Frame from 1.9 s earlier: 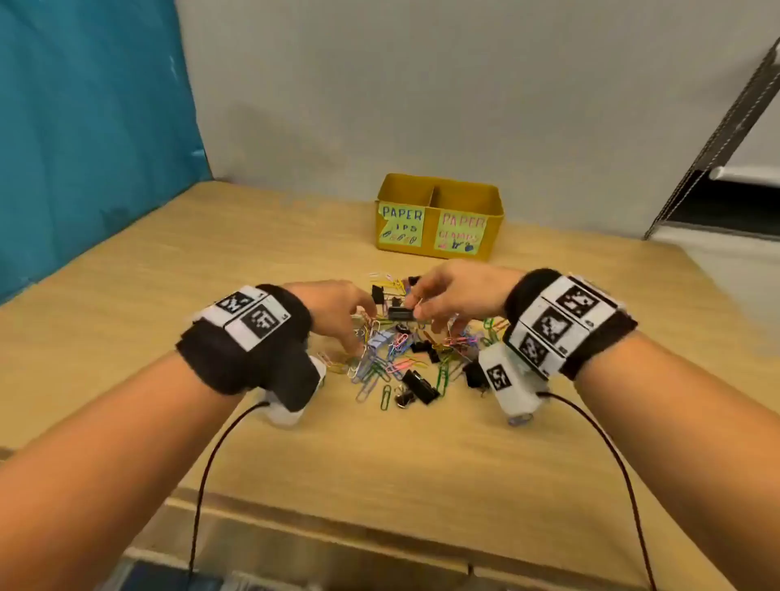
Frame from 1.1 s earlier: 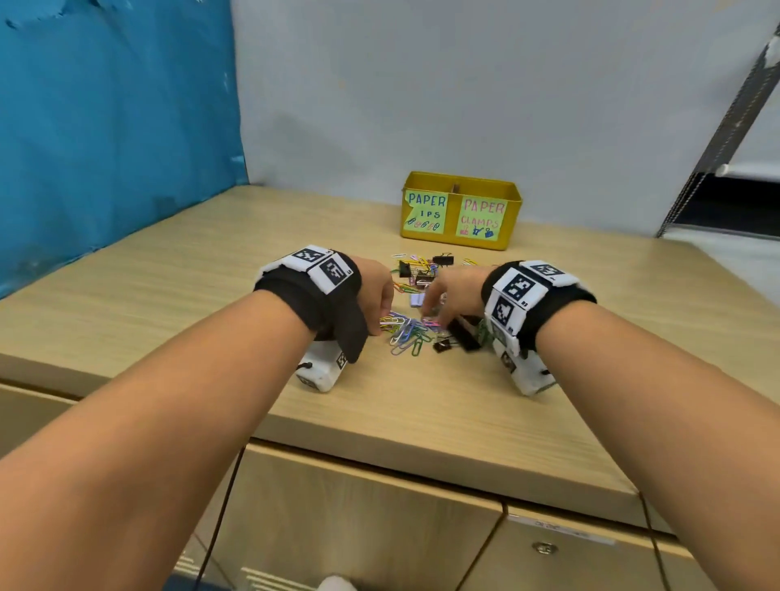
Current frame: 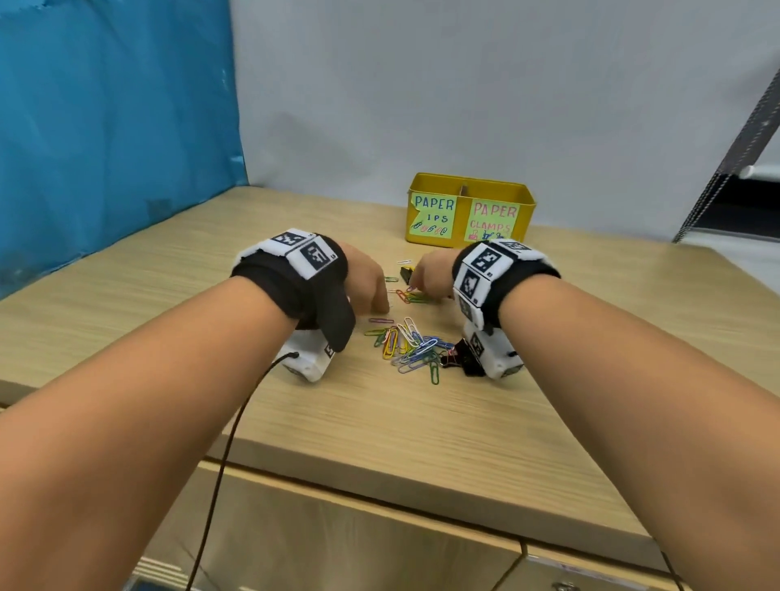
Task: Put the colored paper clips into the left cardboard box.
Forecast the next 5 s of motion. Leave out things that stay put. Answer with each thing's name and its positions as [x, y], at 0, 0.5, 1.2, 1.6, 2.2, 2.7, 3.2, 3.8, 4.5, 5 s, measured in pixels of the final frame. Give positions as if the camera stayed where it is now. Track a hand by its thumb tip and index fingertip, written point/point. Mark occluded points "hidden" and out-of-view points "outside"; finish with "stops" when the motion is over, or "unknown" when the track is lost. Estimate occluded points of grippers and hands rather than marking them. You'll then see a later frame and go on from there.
bunch of colored paper clips: [409, 346] [409, 346] [416, 346] [414, 350] [429, 343] [414, 339] [427, 217] [441, 170] hidden hidden
medium black binder clip: hidden hidden hidden hidden hidden hidden [410, 273] [410, 273] [410, 273] [387, 279]
left hand: [363, 307]/[382, 304] [375, 299]/[402, 298] [388, 359]/[397, 318] [394, 365]/[403, 322] [399, 351]/[418, 322] [397, 343]/[403, 325] [399, 232]/[417, 216] [447, 178]/[434, 172] [408, 276]/[426, 270] [373, 257]/[394, 276]
right hand: [428, 285]/[421, 286] [450, 307]/[423, 314] [455, 317]/[425, 307] [423, 376]/[418, 328] [443, 342]/[440, 336] [428, 346]/[432, 328] [447, 231]/[447, 221] [445, 162]/[442, 163] [469, 248]/[453, 262] [439, 261]/[437, 274]

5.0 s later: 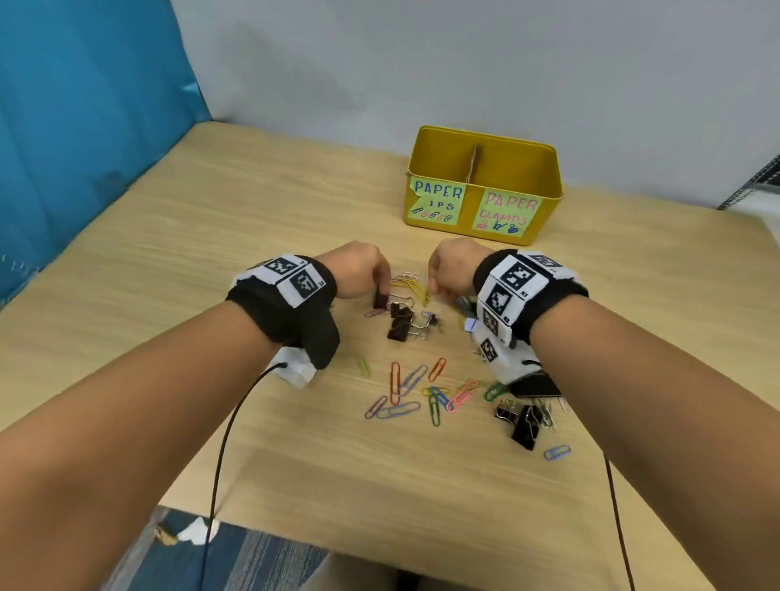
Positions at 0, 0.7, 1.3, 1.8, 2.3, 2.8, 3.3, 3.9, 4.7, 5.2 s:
medium black binder clip: [380, 300] [358, 271] [335, 273] [315, 274] stops
small black binder clip: hidden hidden [371, 281] [359, 256] stops
medium black binder clip: [400, 325] [400, 325] [400, 325] [395, 340] [392, 293] [389, 256] stops
left hand: [364, 275]/[388, 290] [351, 272]/[361, 255] [381, 284]/[368, 273] [437, 346]/[435, 314] [393, 270]/[399, 272] [357, 280]/[373, 284] [448, 335]/[431, 316] [361, 269]/[386, 259] [378, 301]/[414, 290] [403, 304]/[434, 279]
right hand: [438, 284]/[436, 291] [423, 284]/[403, 289] [421, 278]/[379, 274] [441, 314]/[427, 300] [452, 285]/[418, 289] [433, 274]/[409, 275] [459, 276]/[438, 289] [428, 280]/[407, 284] [471, 265]/[453, 267] [462, 283]/[445, 286]

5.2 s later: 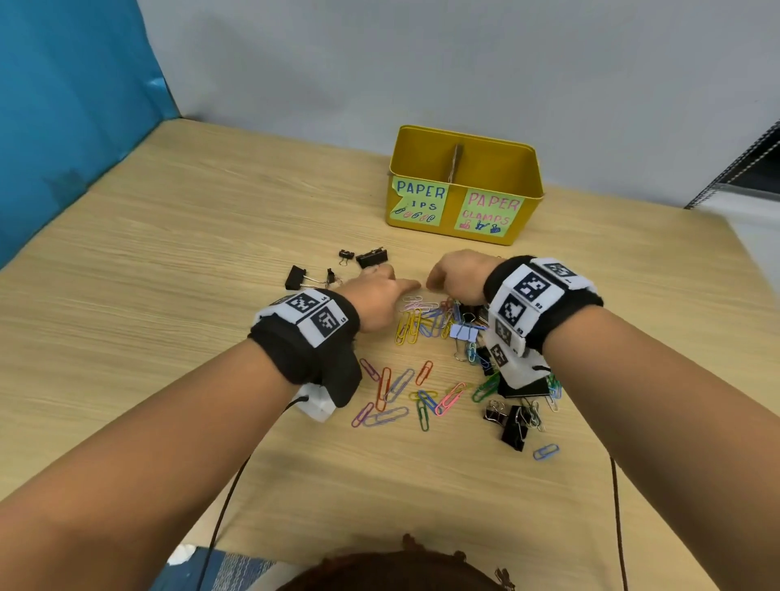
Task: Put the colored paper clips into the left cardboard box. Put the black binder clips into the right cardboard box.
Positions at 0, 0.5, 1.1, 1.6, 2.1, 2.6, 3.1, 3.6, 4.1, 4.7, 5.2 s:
bunch of colored paper clips: [424, 322] [404, 363] [409, 369] [407, 341] [412, 296] [433, 135] hidden hidden hidden hidden hidden
left hand: [388, 306]/[418, 280] [380, 350]/[403, 343] [398, 401]/[398, 328] [394, 350]/[390, 336] [390, 316]/[394, 307] [429, 152]/[420, 148] [398, 276]/[414, 273] [348, 390]/[378, 345] [393, 380]/[408, 323] [395, 379]/[408, 346] [390, 365]/[384, 357]
right hand: [447, 283]/[430, 287] [421, 323]/[401, 324] [439, 372]/[414, 330] [412, 345]/[407, 326] [430, 291]/[426, 282] [442, 137]/[434, 131] [436, 237]/[421, 237] [443, 319]/[423, 325] [472, 360]/[447, 352] [420, 378]/[410, 344] [424, 343]/[425, 335]

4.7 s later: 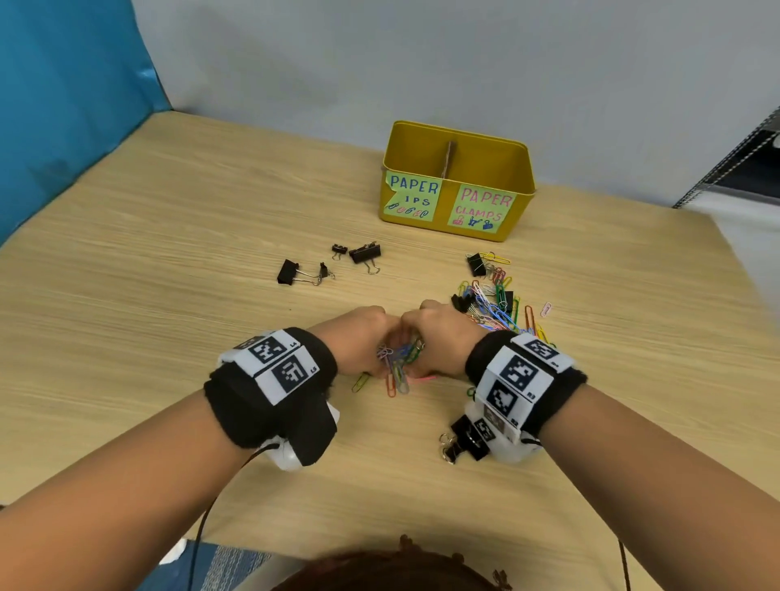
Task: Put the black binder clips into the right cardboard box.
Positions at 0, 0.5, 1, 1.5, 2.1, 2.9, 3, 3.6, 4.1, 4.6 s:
small bunch of colored paper clips: [400, 356] [407, 344] [439, 187] hidden hidden hidden hidden hidden hidden hidden
black binder clip: hidden hidden hidden [461, 304] [463, 303] [435, 274] [432, 271] [411, 249] stops
left hand: [388, 373]/[400, 341] [383, 360]/[377, 351] [408, 196]/[401, 193] [418, 139]/[419, 139] [453, 336]/[467, 281] [450, 336]/[451, 265] [456, 339]/[456, 273] [436, 322]/[419, 264] [411, 324]/[395, 269] [416, 320]/[410, 254]
right hand: [412, 372]/[402, 338] [417, 337]/[417, 330] [434, 178]/[441, 176] [434, 134]/[421, 140] [489, 291]/[479, 302] [490, 286]/[455, 281] [490, 283]/[452, 271] [481, 291]/[463, 298] [462, 285]/[425, 283] [471, 283]/[444, 297]

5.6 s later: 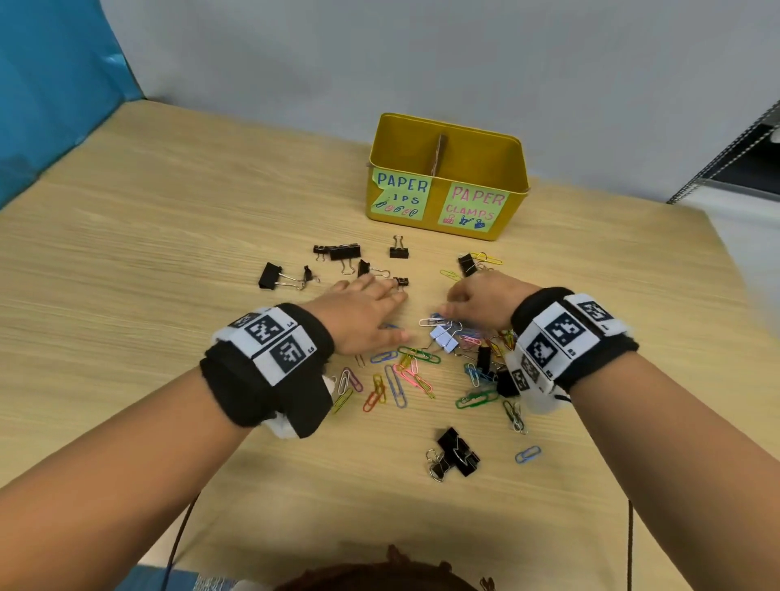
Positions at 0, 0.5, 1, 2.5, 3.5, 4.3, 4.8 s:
bunch of colored paper clips: [397, 375] [406, 369] [401, 375] [380, 357] hidden hidden hidden
light blue binder clip: [444, 339] [444, 339] [436, 358] [426, 264] stops
medium black binder clip: [467, 264] [467, 264] [467, 264] [467, 264] [467, 264] [467, 264] [437, 234]
left hand: [409, 333]/[407, 287] [395, 377]/[407, 330] [388, 383]/[413, 316] [357, 366]/[371, 357] [413, 159]/[412, 146] [402, 278]/[397, 260] [440, 275]/[434, 233]
right hand: [436, 305]/[447, 301] [468, 328]/[478, 311] [436, 346]/[439, 341] [399, 359]/[396, 354] [434, 141]/[429, 139] [485, 261]/[479, 263] [489, 275]/[469, 274]

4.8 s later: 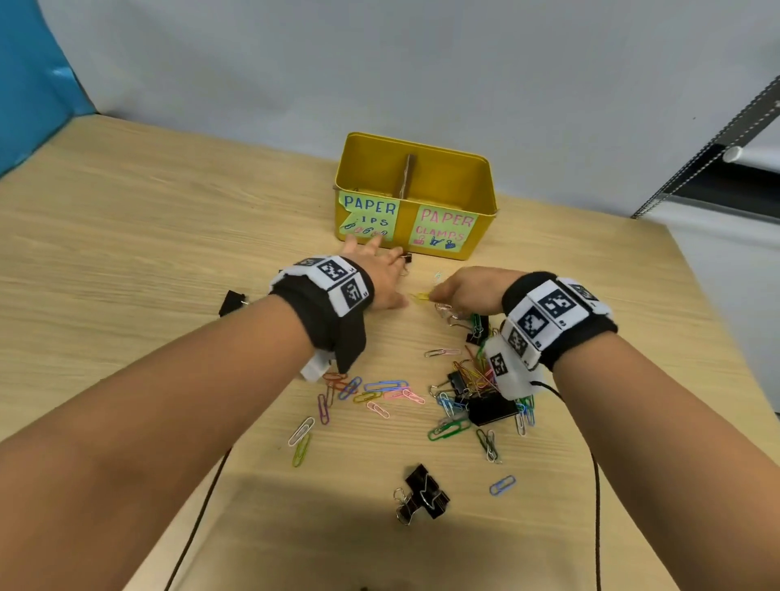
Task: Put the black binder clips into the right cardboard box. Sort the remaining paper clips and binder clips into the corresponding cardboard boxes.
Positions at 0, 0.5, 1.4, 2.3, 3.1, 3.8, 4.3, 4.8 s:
pile of colored paper clips: [475, 368] [475, 368] [475, 368] [475, 368] [462, 386] [475, 371] [471, 380] [471, 380]
medium black binder clip: [406, 257] [384, 257] stops
medium black binder clip: [478, 329] [478, 329] [481, 333] [436, 287] [432, 284] [432, 284] [432, 284] hidden
large black binder clip: [491, 408] [491, 408] [491, 408] [491, 408] [491, 408] [504, 411] [481, 312] [469, 295]
left hand: [411, 298]/[404, 253] [428, 313]/[440, 284] [412, 360]/[431, 334] [424, 311]/[439, 263] [399, 336]/[429, 326] [444, 407]/[449, 377] [424, 381]/[426, 383] [426, 313]/[438, 302]
right hand: [460, 297]/[441, 295] [458, 299]/[439, 303] [492, 333]/[470, 320] [502, 324]/[474, 313] [447, 344]/[426, 341] [482, 399]/[493, 368] [475, 289]/[487, 289] [483, 325]/[468, 325]

